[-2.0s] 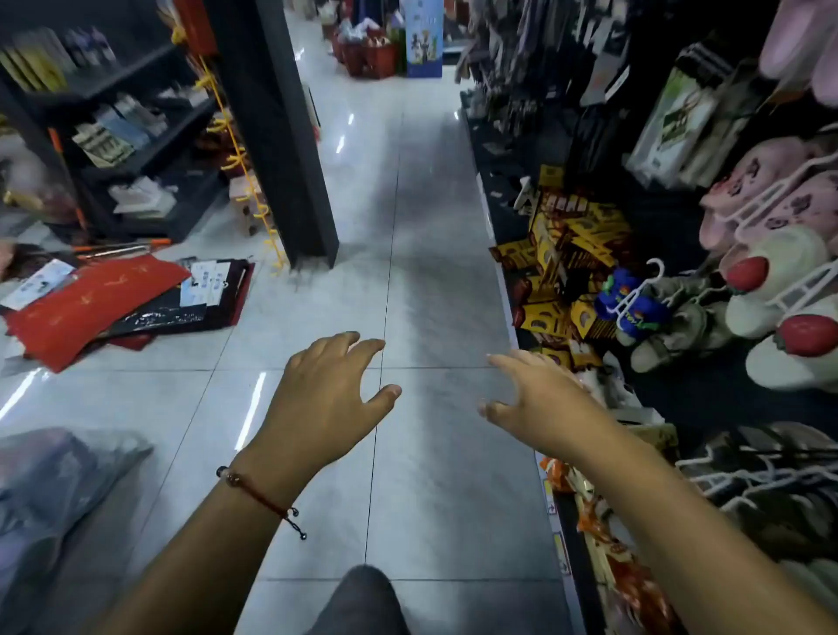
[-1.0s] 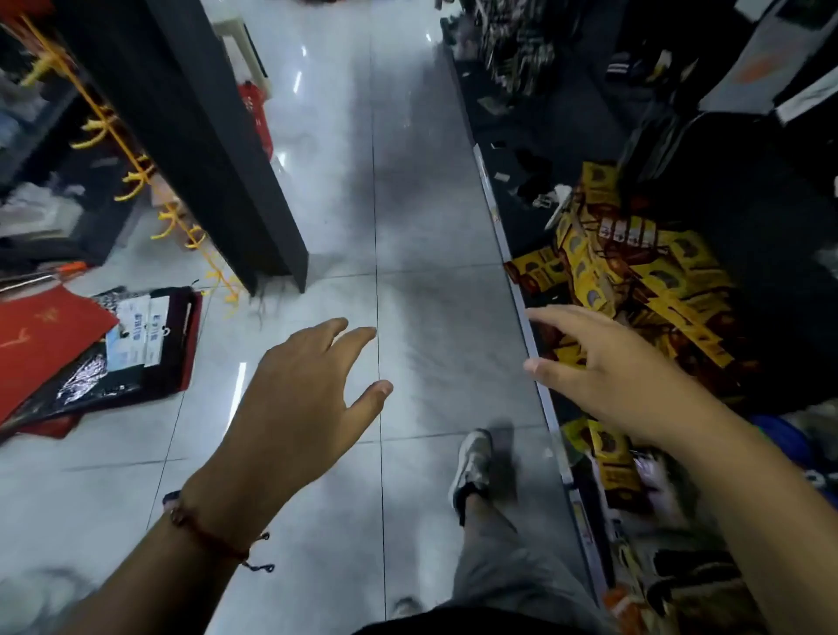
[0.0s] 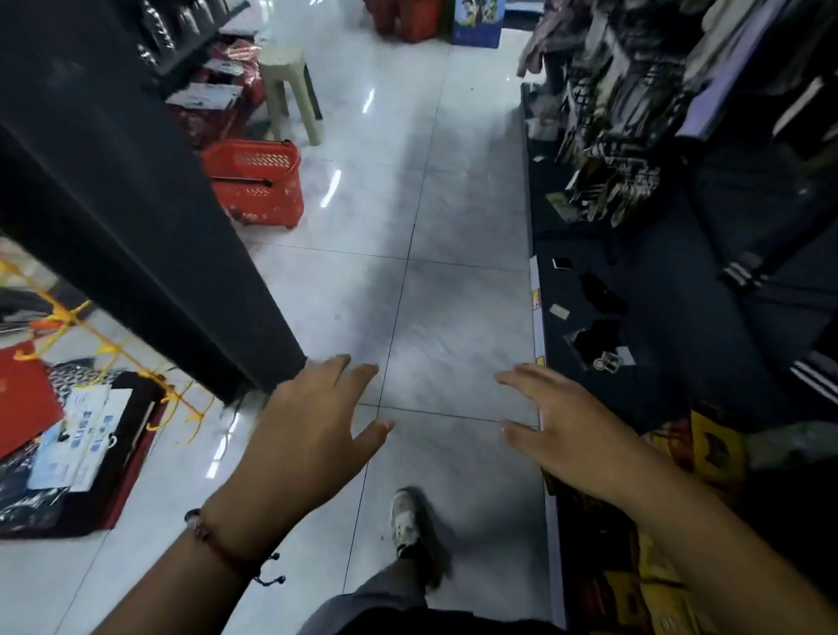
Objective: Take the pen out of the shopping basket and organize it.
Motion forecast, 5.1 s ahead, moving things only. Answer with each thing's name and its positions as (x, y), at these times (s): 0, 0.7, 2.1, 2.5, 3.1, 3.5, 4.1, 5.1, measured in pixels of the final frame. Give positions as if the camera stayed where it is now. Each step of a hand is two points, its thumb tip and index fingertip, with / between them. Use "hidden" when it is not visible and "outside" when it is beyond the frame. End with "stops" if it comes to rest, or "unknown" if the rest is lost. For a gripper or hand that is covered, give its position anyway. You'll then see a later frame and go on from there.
left hand: (389, 427)/(368, 377) (415, 178)/(401, 169) (226, 30)/(215, 46) (182, 17)/(164, 15) (154, 15)/(149, 16) (172, 36)/(175, 36) (222, 143)/(227, 141) (221, 160)/(226, 153)
right hand: (495, 424)/(490, 367) (477, 187)/(477, 171) (256, 55)/(245, 52) (206, 31)/(194, 30) (173, 26)/(172, 24) (189, 41)/(196, 40) (232, 141)/(241, 136) (236, 167)/(246, 163)

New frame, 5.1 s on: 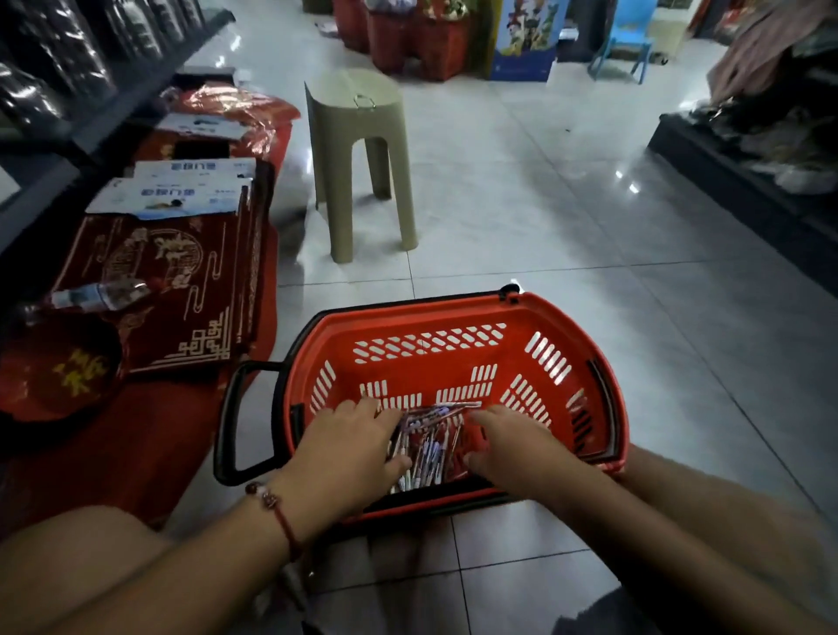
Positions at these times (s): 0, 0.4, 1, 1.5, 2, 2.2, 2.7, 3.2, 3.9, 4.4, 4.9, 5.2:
light blue pen: hidden hidden hidden hidden (436, 444) (441, 428) (499, 427) (500, 425) (493, 410) (494, 386) (492, 422) (501, 433)
periwinkle blue click pen: hidden hidden hidden hidden hidden (419, 393) (477, 385) (443, 347) (421, 327) (421, 349) (421, 365) (419, 372)
sage green pen: hidden hidden hidden hidden hidden (426, 407) (483, 392) (458, 345) (424, 370) (425, 392) (424, 407) (423, 408)
slim olive green pen: hidden hidden hidden hidden hidden (433, 377) (507, 363) (487, 377) (430, 363) (431, 376) stops
left hand: (418, 448)/(403, 399) (413, 417)/(402, 385) (409, 412)/(400, 384) (416, 426)/(409, 399) (416, 407)/(404, 396) (443, 397)/(434, 384) (491, 394)/(504, 371) (464, 343)/(466, 376) (435, 328)/(446, 355) (433, 353)/(439, 368) (428, 376)/(434, 379) (424, 380)/(432, 381)
right hand: (460, 451)/(463, 411) (443, 437)/(450, 438) (439, 468)/(447, 471) (432, 471)/(437, 477) (416, 416)/(412, 432) (418, 391)/(410, 403) (493, 372)/(461, 387) (479, 387)/(455, 404) (479, 378)/(463, 403) (515, 392)/(515, 393) (501, 432)/(508, 432) (502, 446)/(508, 447)

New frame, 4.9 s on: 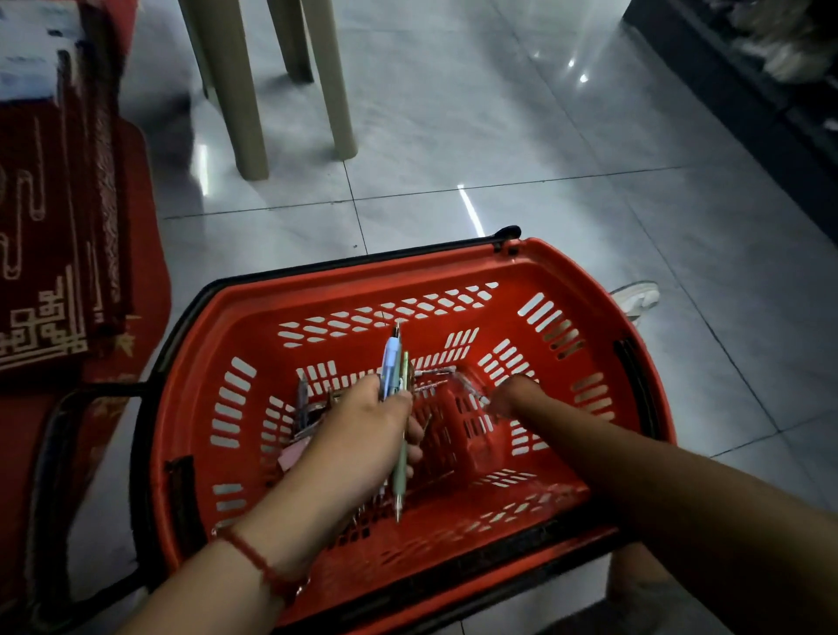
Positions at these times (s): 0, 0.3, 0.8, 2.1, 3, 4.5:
periwinkle blue click pen: (390, 368) (385, 369) (365, 364) (369, 385) (368, 383) (424, 393)
sage green pen: (401, 439) (397, 430) (385, 417) (382, 385) (378, 383) (469, 429)
slim olive green pen: (409, 386) (403, 382) (382, 377) hidden hidden hidden
left hand: (403, 384)/(413, 389) (394, 382)/(406, 383) (383, 379)/(391, 381) (386, 400)/(396, 415) (378, 394)/(390, 396) (430, 410)/(441, 435)
right hand: (488, 407)/(493, 402) (483, 412)/(489, 410) (420, 385)/(423, 397) (499, 374)/(492, 372) (437, 423)/(440, 415) (482, 413)/(479, 406)

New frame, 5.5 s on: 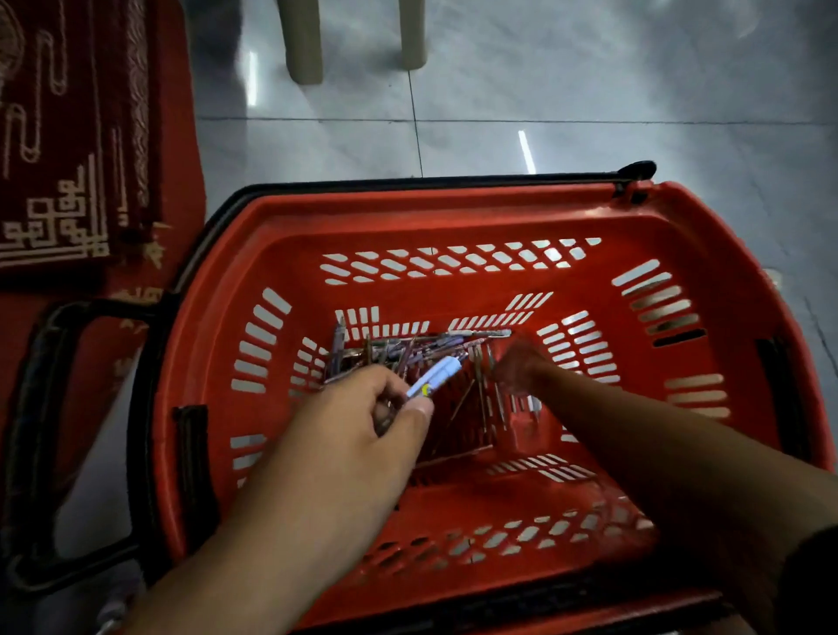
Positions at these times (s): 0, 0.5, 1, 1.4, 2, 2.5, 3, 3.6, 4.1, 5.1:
periwinkle blue click pen: (432, 380) (419, 390) (515, 456) (598, 351) (529, 375) (509, 391) hidden hidden hidden hidden
left hand: (436, 384)/(432, 404) (422, 397)/(415, 409) (499, 484)/(492, 440) (488, 525)/(478, 419) (471, 493)/(456, 373) (429, 523)/(407, 435) (469, 465)/(455, 363) (463, 475)/(456, 375) (446, 467)/(435, 378) (637, 474)/(638, 525)
right hand: (489, 375)/(493, 365) (457, 336)/(442, 340) (562, 449)/(549, 438) (629, 345)/(626, 322) (523, 343)/(531, 359) (495, 354)/(495, 353) (463, 375)/(439, 337) (449, 371)/(417, 351) (460, 370)/(439, 350) outside/(432, 632)

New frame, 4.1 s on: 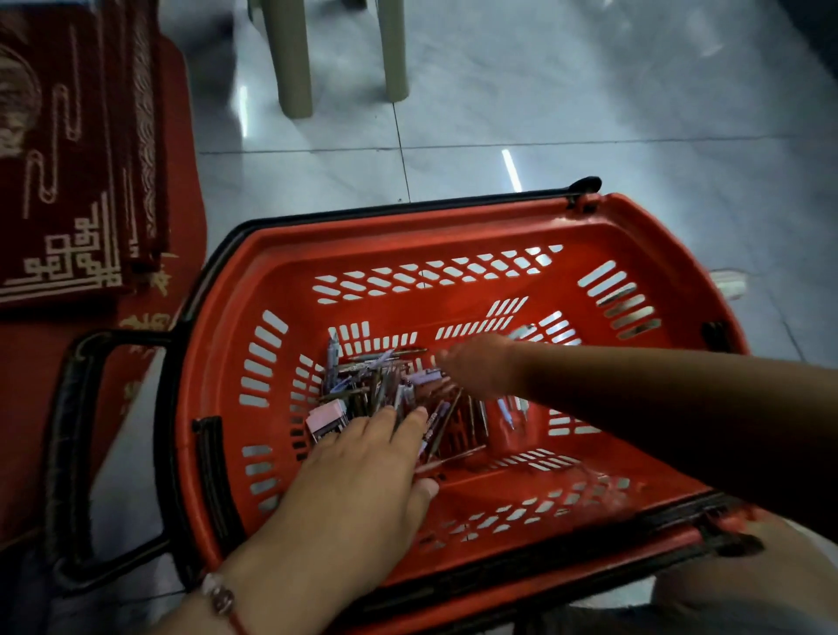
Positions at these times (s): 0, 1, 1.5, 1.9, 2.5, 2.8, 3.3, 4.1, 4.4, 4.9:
translucent pink pen: hidden outside outside outside (656, 581) (658, 428) (543, 367) (498, 381) hidden hidden
green pen with white label: hidden (423, 482) (354, 405) (585, 593) (463, 419) (436, 461) (411, 458) (423, 463) (424, 455) (427, 437)
pale aqua pen: hidden (503, 468) outside outside (474, 482) (489, 483) (417, 423) (431, 424) (430, 419) (432, 407)
periwinkle blue click pen: hidden (582, 617) (364, 539) outside (401, 575) hidden hidden hidden hidden hidden
left hand: (446, 467)/(434, 382) (600, 461)/(612, 508) (493, 452)/(478, 431) outside (498, 508)/(490, 438) (515, 525)/(483, 466) (422, 482)/(399, 448) (455, 462)/(441, 397) (448, 452)/(434, 390) (450, 450)/(416, 417)
right hand: (459, 373)/(438, 354) outside/(430, 610) outside/(556, 518) (656, 496)/(552, 453) (724, 433)/(652, 429) (747, 426)/(707, 412) (591, 375)/(579, 374) (484, 367)/(484, 369) unknown

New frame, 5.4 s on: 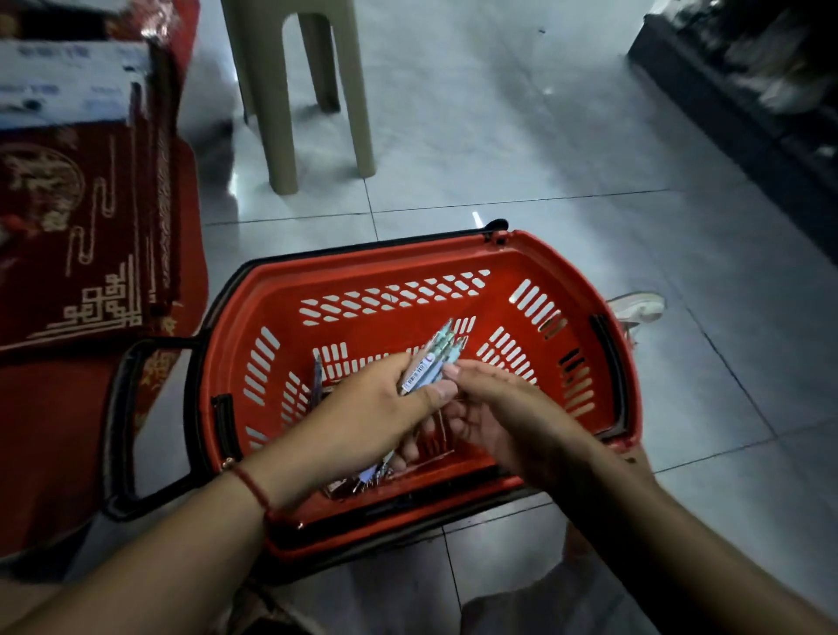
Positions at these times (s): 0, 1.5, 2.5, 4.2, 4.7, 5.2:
green pen with white label: (424, 363) (426, 390) (423, 389) (409, 402) (405, 432) (403, 449)
pale aqua pen: (448, 357) (435, 373) (428, 376) (463, 355) (468, 369) (472, 379)
periwinkle blue click pen: (393, 439) (476, 375) hidden hidden hidden hidden
left hand: (452, 380)/(448, 380) (443, 398)/(438, 366) (443, 405)/(425, 378) (423, 410)/(406, 394) unknown
right hand: (441, 371)/(425, 373) (478, 382)/(486, 384) (441, 375)/(431, 377) (481, 384)/(483, 388) unknown

